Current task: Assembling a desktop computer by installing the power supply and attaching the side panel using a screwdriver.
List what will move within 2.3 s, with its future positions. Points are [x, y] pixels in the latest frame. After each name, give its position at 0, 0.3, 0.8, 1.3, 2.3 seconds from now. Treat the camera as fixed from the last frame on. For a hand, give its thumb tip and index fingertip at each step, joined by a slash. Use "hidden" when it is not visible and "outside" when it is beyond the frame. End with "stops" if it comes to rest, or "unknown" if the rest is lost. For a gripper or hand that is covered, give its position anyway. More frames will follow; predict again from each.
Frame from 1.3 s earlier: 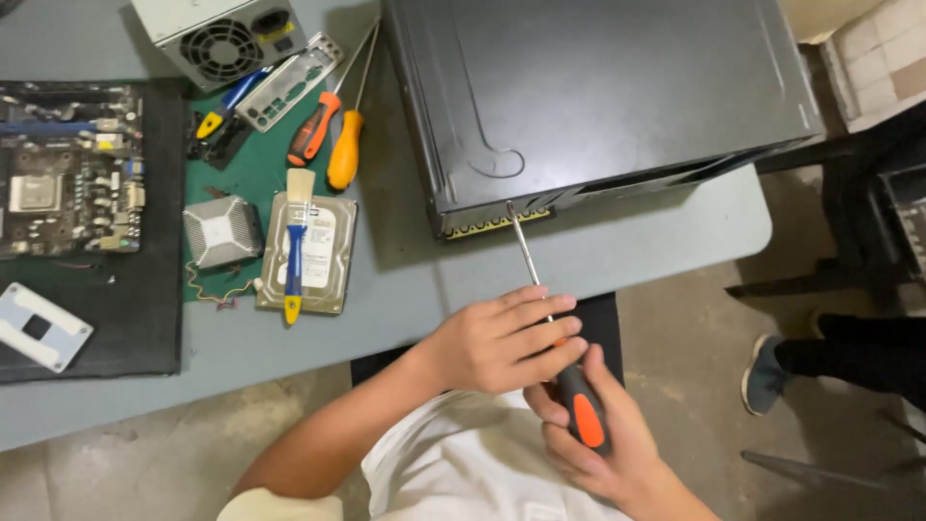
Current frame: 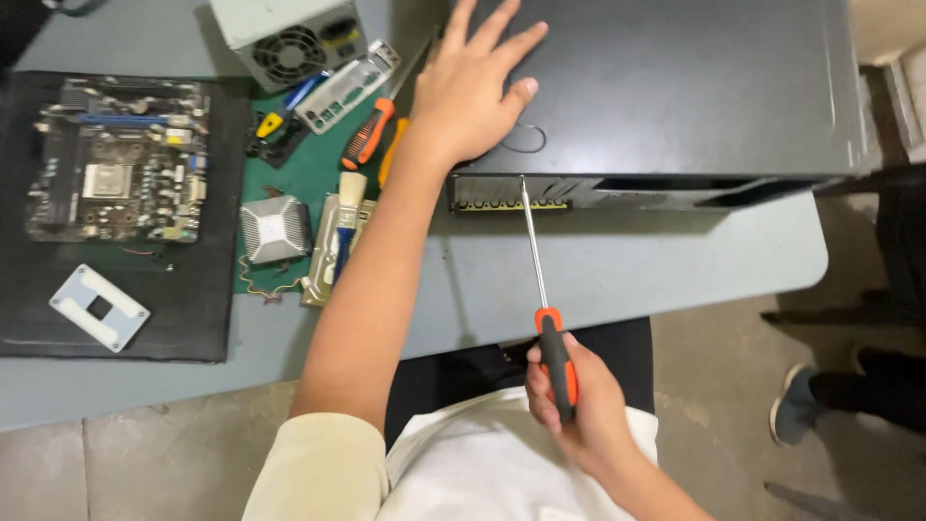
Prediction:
long screwdriver with black and orange handle: [546, 307] [567, 320] [569, 344] stops
left hand: [531, 83]/[543, 27] [545, 100]/[549, 47] [551, 122]/[553, 70] stops
right hand: [555, 339]/[530, 359] [589, 372]/[577, 365] [590, 378]/[557, 378] [600, 385]/[553, 397] [573, 408]/[572, 412]

